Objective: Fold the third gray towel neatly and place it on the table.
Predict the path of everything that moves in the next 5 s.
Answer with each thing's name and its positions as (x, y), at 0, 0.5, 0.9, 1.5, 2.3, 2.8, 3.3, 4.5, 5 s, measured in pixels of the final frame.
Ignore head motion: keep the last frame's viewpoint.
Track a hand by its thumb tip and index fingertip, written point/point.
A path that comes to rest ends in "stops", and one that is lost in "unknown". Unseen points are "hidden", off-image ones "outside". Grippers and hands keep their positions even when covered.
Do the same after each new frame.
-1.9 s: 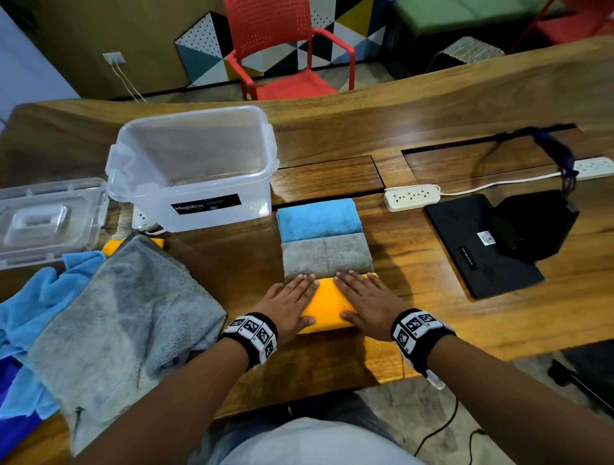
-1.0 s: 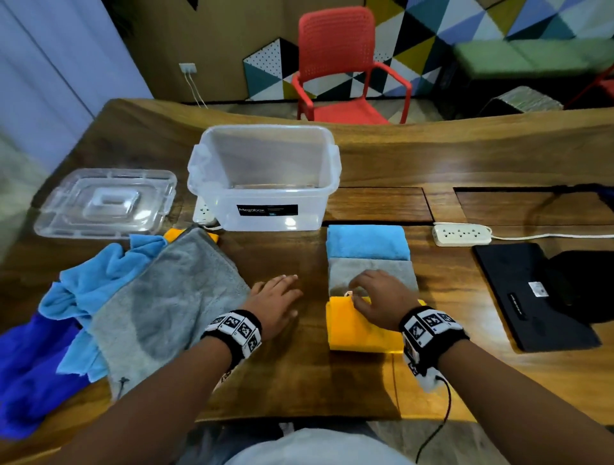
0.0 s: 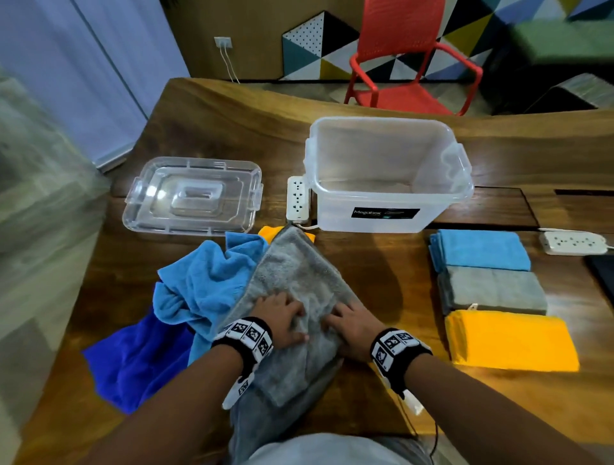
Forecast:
gray microfiber towel: (296, 312) (296, 317) (316, 337) (390, 232) (412, 295) (359, 310) (349, 307) stops
left hand: (307, 335)/(301, 312) (273, 276)/(279, 267) (329, 290)/(325, 266) (267, 183)/(307, 163) (260, 165)/(249, 169) (291, 271)/(286, 251) (286, 374)/(293, 358) (284, 330)/(279, 326) (281, 321)/(278, 325)
right hand: (333, 351)/(323, 324) (330, 321)/(321, 289) (352, 274)/(349, 267) (507, 182)/(498, 176) (550, 171)/(592, 163) (415, 260)/(421, 235) (417, 390)/(399, 358) (413, 348)/(415, 350) (410, 335)/(405, 333)

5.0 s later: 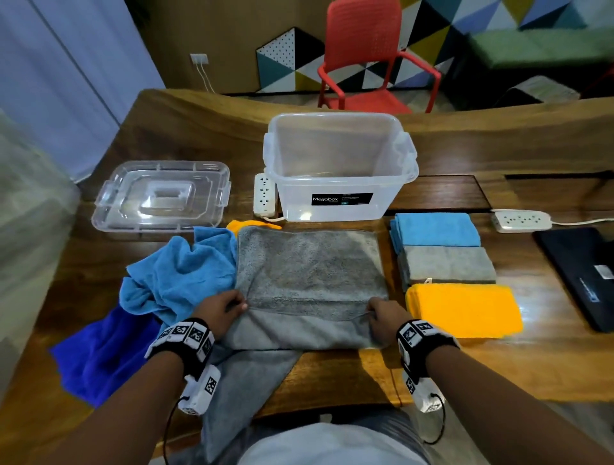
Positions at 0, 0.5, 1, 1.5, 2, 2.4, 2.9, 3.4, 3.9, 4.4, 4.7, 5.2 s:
gray microfiber towel: (309, 289) (308, 287) (308, 283) (307, 283) (302, 297) (302, 297) (302, 297) (307, 299) (307, 307) (306, 313) (307, 313) (302, 314)
left hand: (246, 306)/(243, 309) (237, 314)/(240, 305) (241, 288)/(236, 285) (229, 339)/(224, 313) (231, 320)/(222, 317) (226, 300)/(221, 308) (229, 249)/(232, 252) (242, 244)/(245, 238) (227, 272)/(237, 270) (223, 301)/(233, 298) (229, 301)/(236, 304) (283, 308)/(274, 313)
right hand: (371, 312)/(368, 312) (373, 298)/(375, 300) (380, 303)/(379, 295) (374, 317)/(370, 289) (368, 334)/(356, 304) (361, 325)/(357, 302) (353, 266)/(352, 255) (367, 252)/(362, 243) (377, 270)/(375, 274) (380, 300)/(378, 302) (375, 303)/(377, 304) (312, 331)/(308, 291)

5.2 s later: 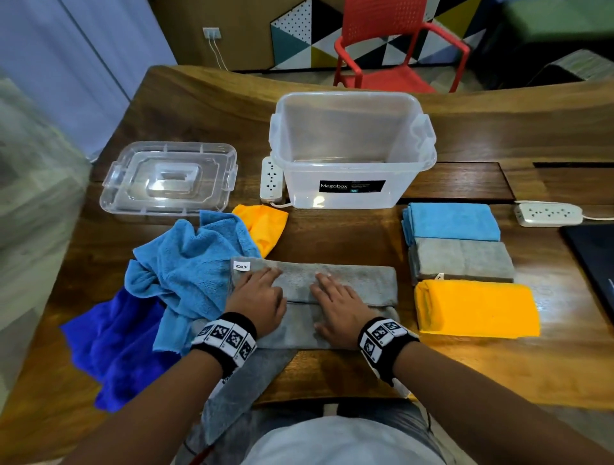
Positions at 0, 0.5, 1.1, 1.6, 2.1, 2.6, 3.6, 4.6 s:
gray microfiber towel: (305, 305) (304, 304) (308, 304) (307, 304) (306, 305) (310, 305) (328, 296) (333, 305)
left hand: (285, 298)/(276, 302) (299, 303)/(294, 276) (289, 307)/(272, 269) (276, 302)/(255, 266) (234, 266)/(225, 268) (249, 275)/(239, 281) (307, 298)/(314, 294) (321, 375)/(325, 358)
right hand: (314, 322)/(312, 281) (306, 326)/(309, 281) (333, 317)/(349, 268) (339, 318)/(361, 266) (339, 319)/(366, 271) (342, 320)/(369, 273) (381, 328)/(372, 308) (393, 341)/(377, 334)

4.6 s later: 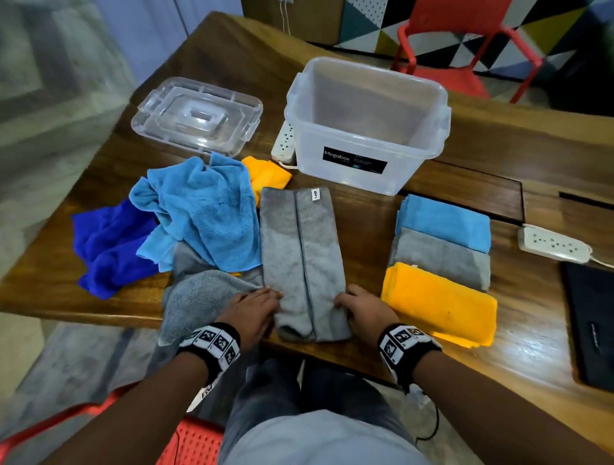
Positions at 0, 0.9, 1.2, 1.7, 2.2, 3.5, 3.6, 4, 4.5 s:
left hand: (270, 318)/(281, 308) (264, 275)/(258, 283) (272, 279)/(269, 277) (268, 272)/(264, 277) (277, 281)/(275, 265) (268, 265)/(267, 258) (269, 265)/(265, 252) (294, 305)/(291, 264) (270, 293)/(286, 271)
right hand: (346, 312)/(335, 302) (337, 272)/(342, 279) (335, 278)/(337, 275) (336, 275)/(332, 276) (328, 286)/(329, 267) (331, 277)/(335, 260) (326, 275)/(331, 249) (301, 315)/(311, 267) (326, 293)/(314, 265)

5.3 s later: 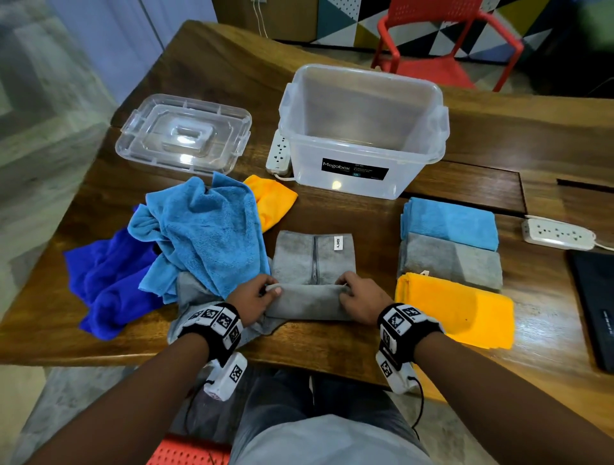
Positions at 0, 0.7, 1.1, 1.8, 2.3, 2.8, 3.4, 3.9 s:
gray microfiber towel: (313, 277) (312, 272) (313, 270) (313, 270) (316, 272) (319, 264) (318, 259) (318, 255)
left hand: (280, 289)/(279, 288) (272, 278)/(274, 267) (272, 278)/(273, 265) (299, 310)/(293, 266) (297, 307)/(294, 283) (290, 272)/(283, 258) (280, 247)/(274, 251) (307, 254)/(310, 230)
right hand: (341, 293)/(338, 284) (347, 269)/(351, 267) (313, 306)/(308, 276) (327, 310)/(321, 271) (338, 300)/(325, 276) (347, 263)/(351, 250) (345, 244)/(354, 243) (319, 270)/(320, 239)

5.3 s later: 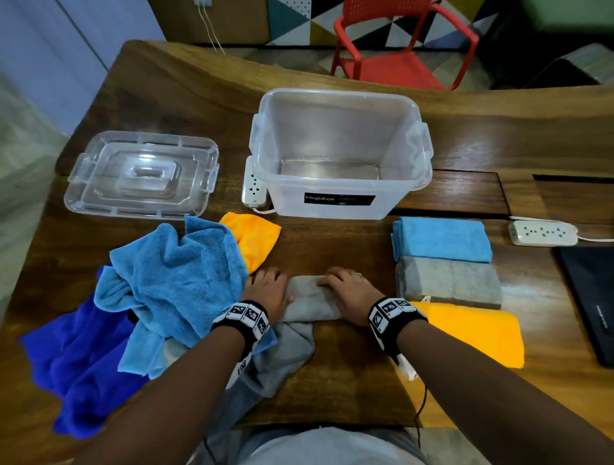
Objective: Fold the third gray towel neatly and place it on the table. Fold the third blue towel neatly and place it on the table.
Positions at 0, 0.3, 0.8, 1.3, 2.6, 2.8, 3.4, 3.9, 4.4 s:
gray microfiber towel: (313, 297) (310, 308) (316, 307) (372, 266) (443, 280) (442, 280) (435, 278) (460, 279) (460, 279)
left hand: (293, 293)/(292, 272) (289, 306)/(279, 290) (288, 311)/(294, 287) (346, 261)/(343, 243) (440, 286)/(439, 256) (435, 288)/(428, 256) (420, 274)/(410, 245) (303, 276)/(300, 263) (247, 350)/(242, 330)
right hand: (334, 298)/(318, 276) (336, 314)/(339, 292) (343, 325)/(338, 288) (414, 278)/(404, 261) (467, 288)/(465, 255) (470, 293)/(472, 260) (469, 284)/(463, 252) (368, 272)/(361, 266) (276, 330)/(263, 321)

